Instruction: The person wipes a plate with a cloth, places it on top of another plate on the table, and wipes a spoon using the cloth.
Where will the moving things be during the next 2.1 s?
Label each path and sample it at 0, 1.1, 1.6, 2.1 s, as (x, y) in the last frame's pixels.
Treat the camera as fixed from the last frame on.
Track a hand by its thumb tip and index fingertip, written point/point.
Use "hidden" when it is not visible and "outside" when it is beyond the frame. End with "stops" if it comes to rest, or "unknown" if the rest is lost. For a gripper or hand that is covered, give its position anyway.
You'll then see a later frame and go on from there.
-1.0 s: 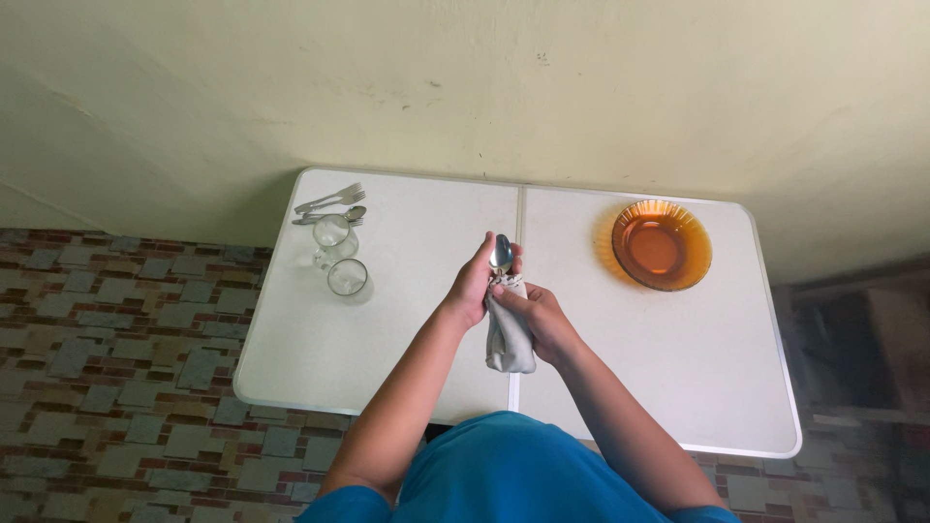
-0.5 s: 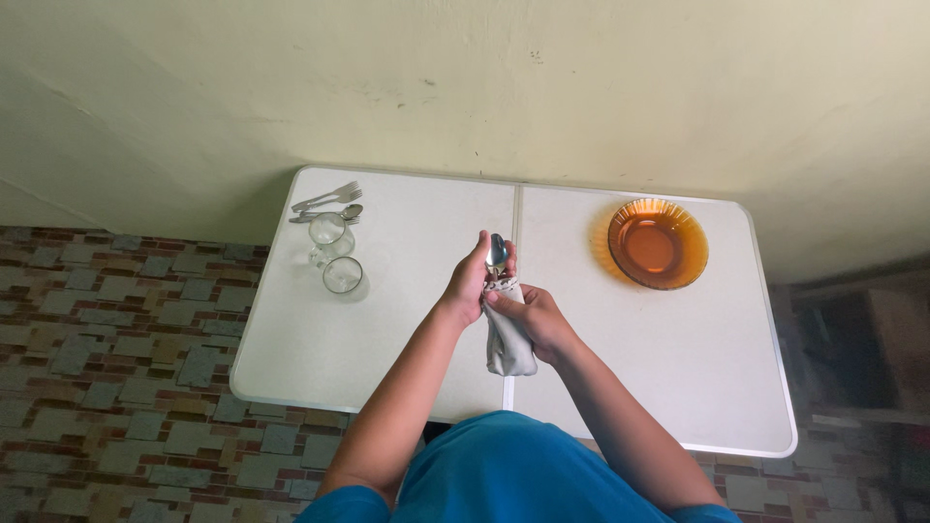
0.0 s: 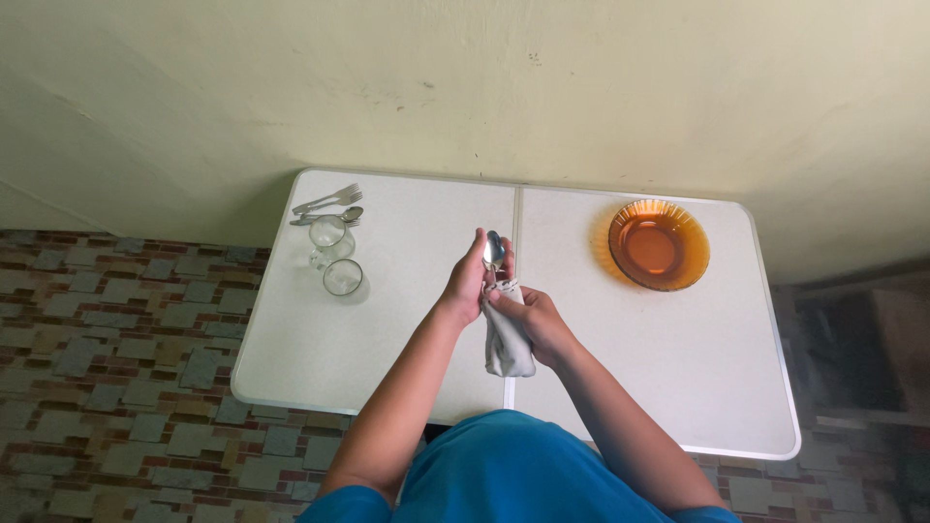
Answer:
metal spoon: (493, 264) (487, 266) (482, 256) (466, 250)
left hand: (478, 229)/(508, 247) (475, 224)/(504, 244) (465, 210)/(491, 227) (441, 205)/(468, 217)

